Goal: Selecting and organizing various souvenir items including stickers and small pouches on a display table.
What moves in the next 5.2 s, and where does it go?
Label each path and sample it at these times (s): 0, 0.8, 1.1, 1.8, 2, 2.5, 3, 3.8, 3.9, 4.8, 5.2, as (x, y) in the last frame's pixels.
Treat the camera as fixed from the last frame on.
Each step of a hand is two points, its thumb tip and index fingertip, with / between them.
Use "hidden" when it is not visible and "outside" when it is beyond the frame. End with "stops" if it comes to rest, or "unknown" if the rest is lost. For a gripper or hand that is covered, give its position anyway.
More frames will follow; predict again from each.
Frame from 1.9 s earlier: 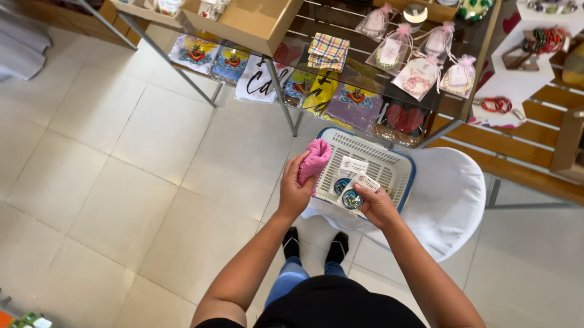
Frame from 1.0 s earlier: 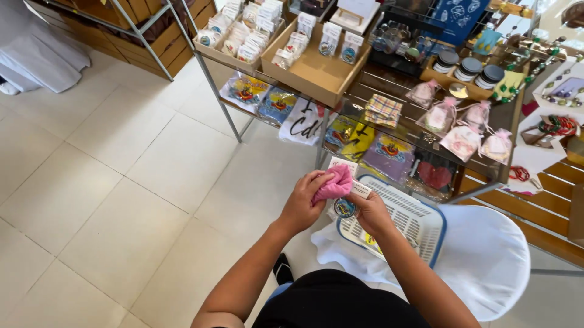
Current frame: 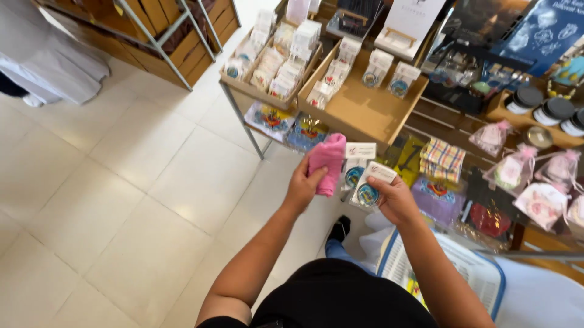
pink cloth: (328, 161) (379, 83) (378, 69) (378, 63) (375, 71) (373, 79) (392, 62) (349, 69) (350, 64) (366, 77) (367, 84)
blue round souvenir in clear packet: (357, 168) outside outside outside outside outside outside outside outside (388, 21) (384, 48)
blue round souvenir in clear packet: (371, 188) (409, 76) (399, 68) (401, 76) (401, 75) (405, 62) (394, 60) (389, 56) (391, 51) (370, 44) (370, 45)
left hand: (326, 170)/(320, 150) (382, 87)/(383, 73) (381, 75)/(383, 63) (372, 70)/(379, 55) (369, 77)/(379, 65) (364, 82)/(375, 73) (377, 72)/(394, 62) (346, 73)/(353, 62) (348, 67)/(351, 57) (355, 78)/(365, 73) (357, 86)/(365, 79)
right hand: (369, 181)/(373, 170) (395, 101)/(407, 94) (393, 92)/(404, 86) (399, 91)/(408, 91) (401, 91)/(409, 88) (409, 84)/(418, 77) (394, 78)/(394, 77) (389, 79)/(395, 80) (390, 77)/(396, 76) (377, 73)/(387, 66) (385, 102)/(398, 98)

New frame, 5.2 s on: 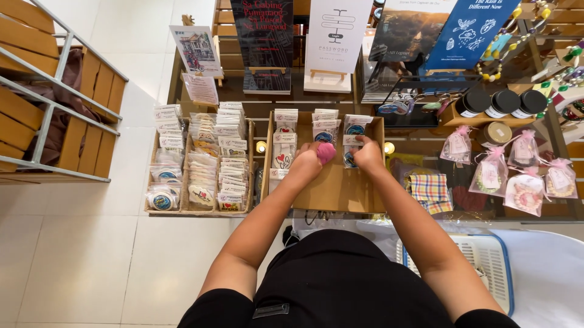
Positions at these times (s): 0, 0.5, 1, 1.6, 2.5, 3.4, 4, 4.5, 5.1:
pink cloth: (326, 152) (328, 151) (331, 152) (328, 152) (316, 143) (328, 157) (328, 154) stops
blue round souvenir in clear packet: (351, 153) (344, 158) (356, 132) (354, 133) (349, 148) (347, 147) (344, 148) (349, 137) (352, 130)
left hand: (316, 159)/(320, 145) (319, 159)/(324, 144) (321, 160)/(326, 145) (319, 159)/(327, 144) (308, 154)/(312, 136) (320, 164)/(324, 150) (318, 161)/(326, 146) stops
right hand: (347, 152)/(356, 140) (346, 155)/(356, 146) (361, 133)/(361, 131) (358, 142)/(375, 119) (324, 148)/(332, 135) (342, 157)/(366, 133) (342, 157)/(357, 147) (363, 138)/(361, 136) (366, 131)/(366, 130)

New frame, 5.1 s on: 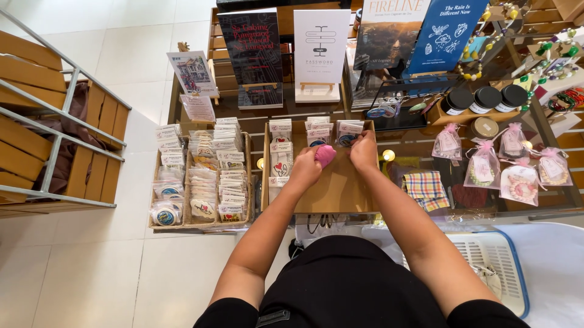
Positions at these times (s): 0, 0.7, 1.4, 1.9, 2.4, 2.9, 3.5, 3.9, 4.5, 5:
pink cloth: (325, 155) (325, 157) (323, 156) (327, 161) (330, 167) (333, 180) (360, 261) outside outside outside
left hand: (315, 161)/(322, 147) (315, 163)/(323, 149) (313, 164)/(321, 149) (318, 167)/(325, 152) (326, 176)/(326, 160) (325, 197)/(328, 172) (361, 276)/(353, 249) outside/(427, 315) outside outside
right hand: (360, 134)/(361, 134) (347, 149)/(354, 141) (343, 152)/(349, 140) (340, 159)/(344, 146) (342, 161)/(341, 150) (353, 172)/(350, 159) (373, 258)/(367, 242) (436, 322)/(417, 305) outside outside/(557, 327)

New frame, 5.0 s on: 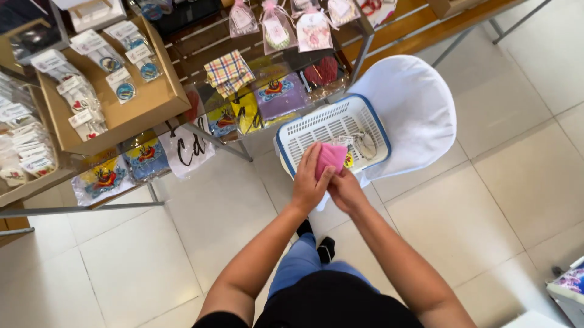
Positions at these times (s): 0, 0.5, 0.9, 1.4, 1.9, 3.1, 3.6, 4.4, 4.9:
pink cloth: (330, 159) (336, 119) (334, 115) (335, 114) (332, 114) (230, 182) (143, 248) (68, 264) (58, 145)
yellow pineapple souvenir in clear packet: (348, 155) (348, 155) (348, 155) (351, 155) (347, 146) (279, 147) (219, 194) (167, 190) (129, 115)
left hand: (334, 167)/(321, 144) (348, 128)/(332, 110) (343, 120)/(326, 107) (343, 120)/(327, 104) (342, 122)/(324, 105) (244, 190)/(216, 176) (141, 255)/(126, 237) (89, 273)/(42, 253) (67, 167)/(61, 141)
right hand: (325, 173)/(328, 160) (347, 129)/(352, 125) (347, 150)/(352, 144) (346, 138)/(353, 133) (347, 130)/(353, 128) (282, 137)/(277, 139) (208, 201)/(199, 197) (144, 202)/(135, 199) (109, 117)/(98, 116)

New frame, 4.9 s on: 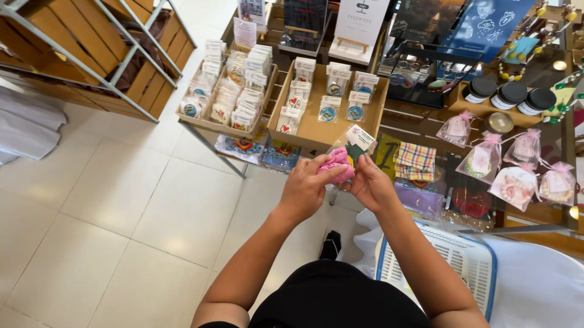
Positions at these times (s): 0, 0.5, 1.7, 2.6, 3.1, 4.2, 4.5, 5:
pink cloth: (337, 166) (354, 128) (356, 62) (351, 91) (344, 99) (298, 77) (297, 74) (301, 69)
yellow pineapple souvenir in clear packet: (353, 151) (369, 105) (364, 99) (389, 115) (364, 107) (327, 90) (319, 102) (319, 100)
left hand: (324, 182)/(345, 167) (339, 141)/(359, 129) (335, 81)/(358, 63) (344, 105)/(351, 74) (344, 110)/(351, 83) (294, 74)/(298, 65) (295, 73)/(297, 63) (302, 70)/(299, 58)
right hand: (363, 158)/(355, 151) (388, 113)/(368, 110) (378, 114)/(379, 106) (404, 128)/(404, 123) (382, 122)/(383, 123) (343, 112)/(348, 114) (333, 117)/(338, 116) (337, 108)/(343, 109)

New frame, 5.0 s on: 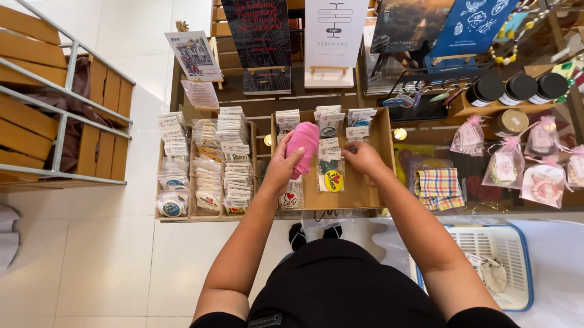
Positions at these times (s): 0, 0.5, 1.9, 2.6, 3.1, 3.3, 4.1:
pink cloth: (302, 146) (308, 144) (323, 160) (327, 136) (326, 132) (327, 132) (308, 129)
blue round souvenir in clear packet: (328, 143) (328, 143) (339, 130) (335, 119) stops
yellow pineapple souvenir in clear packet: (331, 172) (331, 172) (331, 172) (331, 172) (331, 175) (330, 175) (326, 159)
left hand: (305, 150)/(294, 130) (314, 147)/(301, 128) (316, 169)/(326, 148) (325, 144)/(325, 127) (323, 140)/(323, 122) (324, 139)/(323, 122) (308, 136)/(310, 113)
right hand: (340, 155)/(344, 151) (334, 141)/(339, 135) (345, 130)/(346, 122) (347, 122)/(344, 112) (337, 190)/(336, 166) (335, 196)/(332, 162) (328, 179)/(332, 153)

